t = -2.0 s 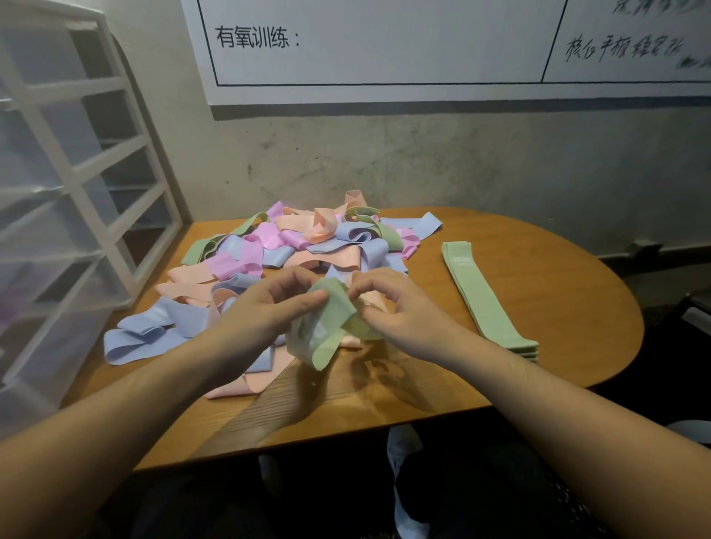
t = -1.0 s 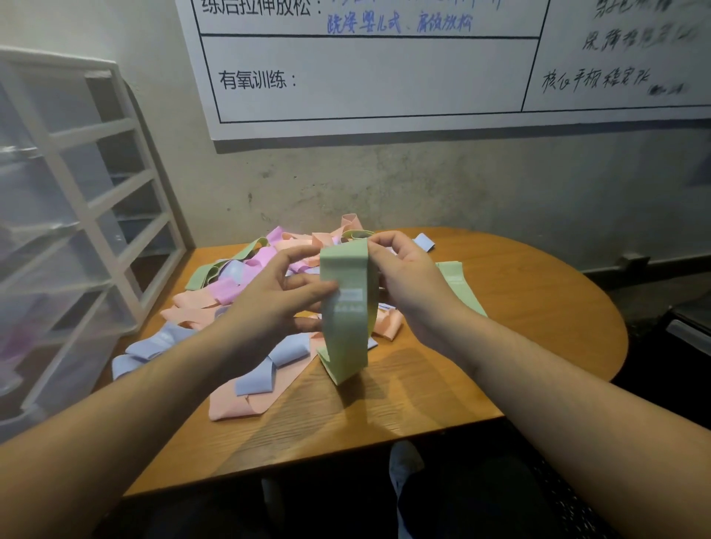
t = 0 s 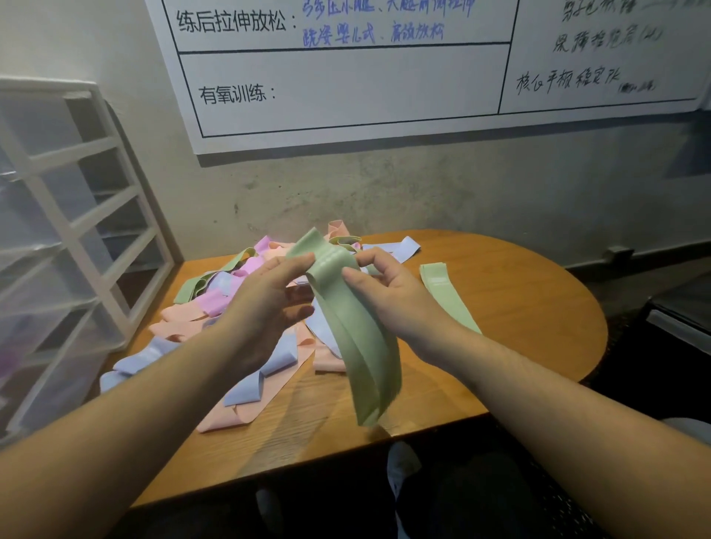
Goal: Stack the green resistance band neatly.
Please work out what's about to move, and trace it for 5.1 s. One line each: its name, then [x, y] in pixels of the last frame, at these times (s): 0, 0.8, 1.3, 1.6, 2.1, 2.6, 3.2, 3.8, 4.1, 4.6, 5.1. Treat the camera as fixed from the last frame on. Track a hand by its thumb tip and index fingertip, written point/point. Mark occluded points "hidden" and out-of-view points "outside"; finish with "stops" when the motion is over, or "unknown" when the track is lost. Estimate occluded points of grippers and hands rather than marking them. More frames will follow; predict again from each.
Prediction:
green resistance band: [358, 328] [405, 331] [426, 320] [437, 301] [461, 302] [459, 302] [449, 322] [454, 327] [455, 330] [453, 329] [457, 325]
left hand: [312, 252]/[320, 257] [366, 266]/[360, 264] [379, 250]/[373, 250] [395, 243]/[400, 238] [416, 236]/[418, 242] [429, 242]/[425, 243] [433, 262]/[426, 261] [427, 275]/[422, 262] [432, 279]/[434, 266] [420, 271]/[417, 263] [445, 299]/[445, 294]
right hand: [342, 267]/[341, 273] [393, 278]/[393, 290] [426, 283]/[416, 299] [453, 300]/[439, 299] [486, 306]/[476, 304] [480, 307]/[477, 288] [467, 319]/[470, 309] [459, 279]/[458, 262] [450, 281]/[441, 261] [458, 263]/[460, 253] [482, 295]/[473, 290]

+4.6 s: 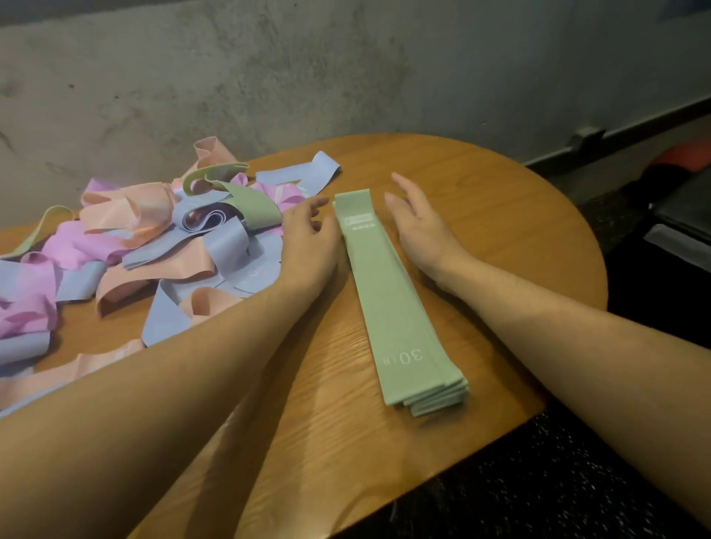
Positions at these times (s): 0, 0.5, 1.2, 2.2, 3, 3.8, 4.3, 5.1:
green resistance band: [389, 298] [395, 294] [401, 312] [326, 357] stops
green resistance band: [247, 202] [247, 202] [247, 202] [247, 202] [230, 195] [193, 230] [235, 294] [225, 337]
left hand: [332, 213]/[327, 199] [368, 263]/[370, 252] [367, 239]/[358, 236] [122, 312]/[133, 297] [200, 267]/[209, 249] [209, 300]/[182, 235] [221, 325]/[229, 316] [153, 358]/[190, 343]
right hand: [387, 195]/[392, 173] [425, 251]/[414, 237] [384, 246]/[380, 218] [152, 264]/[133, 256] [234, 207]/[251, 188] [222, 240]/[195, 201] [245, 294]/[255, 321] [231, 333]/[217, 280]

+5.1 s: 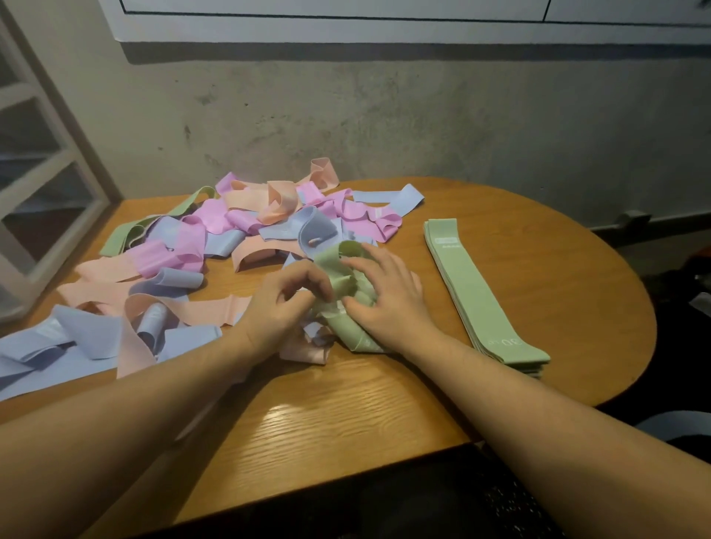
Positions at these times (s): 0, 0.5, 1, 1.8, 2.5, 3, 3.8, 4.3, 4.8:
green resistance band: [344, 300] [340, 302] [360, 297] [365, 352] [342, 339] [347, 333] [372, 291] [334, 298] [370, 295]
left hand: [311, 296]/[329, 294] [316, 268]/[327, 244] [293, 277]/[296, 274] [354, 288]/[349, 294] [328, 237]/[331, 245] [307, 216]/[306, 222] [343, 191]/[348, 196] [288, 179]/[342, 185] [313, 180]/[341, 171]
right hand: [345, 300]/[342, 258] [353, 294]/[346, 283] [380, 275]/[363, 256] [365, 295]/[356, 285] [358, 226]/[341, 235] [346, 245]/[339, 254] [374, 192]/[373, 183] [356, 243]/[345, 240] [376, 268]/[358, 278]

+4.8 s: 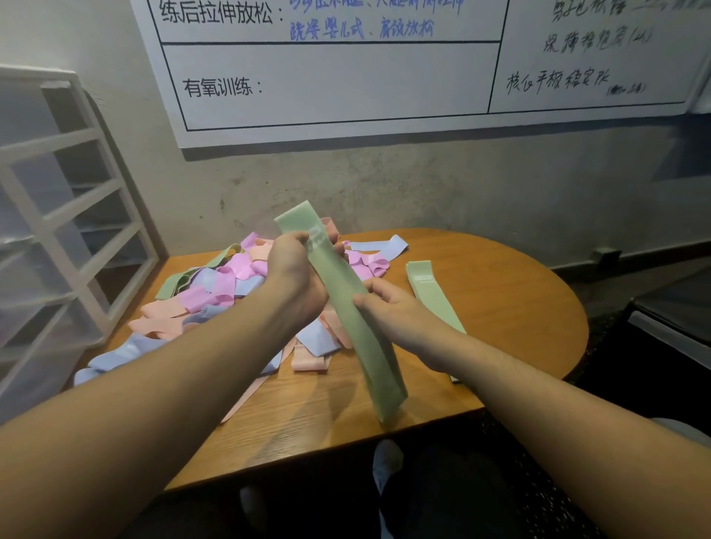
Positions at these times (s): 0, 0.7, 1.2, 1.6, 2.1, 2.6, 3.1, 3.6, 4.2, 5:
green resistance band: [353, 311] [419, 288] [438, 288] [440, 306] [437, 317] [444, 323] [442, 332] [446, 323] [449, 324] [438, 302]
left hand: [315, 240]/[333, 233] [394, 232]/[393, 222] [421, 239]/[416, 227] [415, 263]/[411, 249] [418, 270]/[412, 250] [414, 273]/[405, 252] [413, 275]/[403, 256] [427, 298]/[420, 287] [442, 297]/[440, 293] [340, 296]/[353, 294]
right hand: [355, 292]/[344, 300] [440, 311]/[428, 300] [454, 307]/[453, 284] [457, 325]/[454, 297] [458, 324]/[452, 315] [458, 283]/[456, 270] [432, 280]/[436, 257] [454, 293]/[460, 286] [454, 302]/[457, 289] [409, 286]/[397, 288]

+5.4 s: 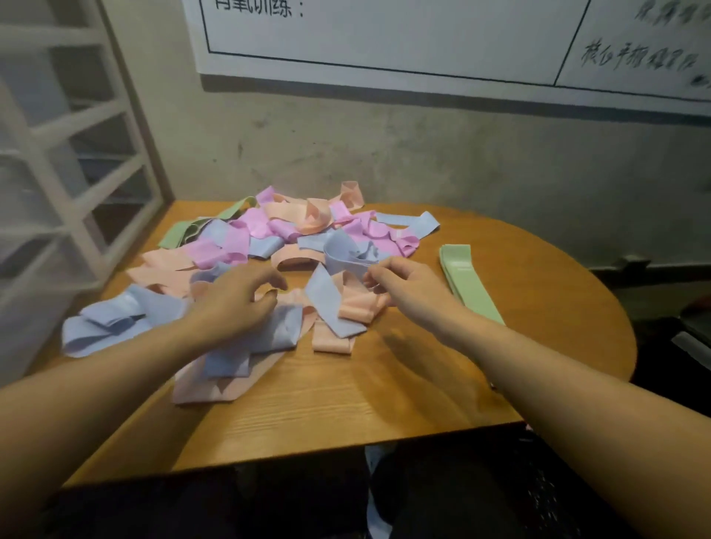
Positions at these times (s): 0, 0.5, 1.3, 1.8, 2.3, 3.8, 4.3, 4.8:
green resistance band: [198, 224] [198, 224] [213, 237] [220, 239] [241, 237] [305, 298] [331, 318] [338, 322]
left hand: [274, 291]/[287, 287] [221, 254]/[224, 255] [220, 259]/[220, 253] [222, 259]/[218, 250] [219, 259]/[207, 247] [278, 307]/[279, 288] [282, 303]/[292, 300] [321, 286]/[337, 289]
right hand: [371, 266]/[363, 280] [277, 258]/[266, 256] [211, 219]/[200, 200] [206, 233]/[213, 232] [220, 258]/[240, 250] [314, 332]/[296, 300] [357, 332]/[348, 313] [354, 310]/[361, 281]

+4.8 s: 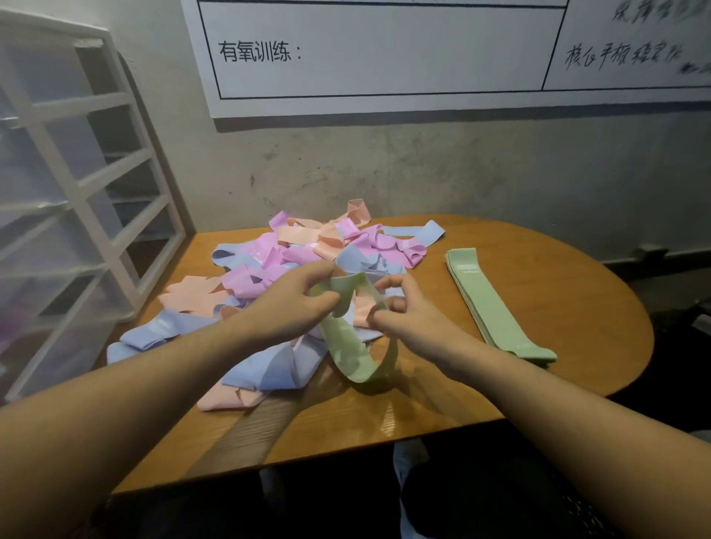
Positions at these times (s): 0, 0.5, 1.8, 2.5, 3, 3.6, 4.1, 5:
green resistance band: [355, 333] [363, 297] [399, 287] [418, 301] [422, 285] [483, 269] [493, 294] [484, 317]
left hand: [334, 295]/[349, 297] [357, 266]/[337, 277] [401, 242]/[405, 225] [404, 248]/[417, 229] [383, 237]/[379, 210] [445, 237]/[443, 218] [463, 252]/[461, 234] [469, 265]/[461, 248]
right hand: [366, 315]/[370, 288] [394, 248]/[382, 275] [417, 214]/[415, 206] [437, 221]/[407, 253] [434, 292]/[429, 286] [520, 288]/[511, 282] [520, 312]/[517, 298] [506, 340]/[513, 330]

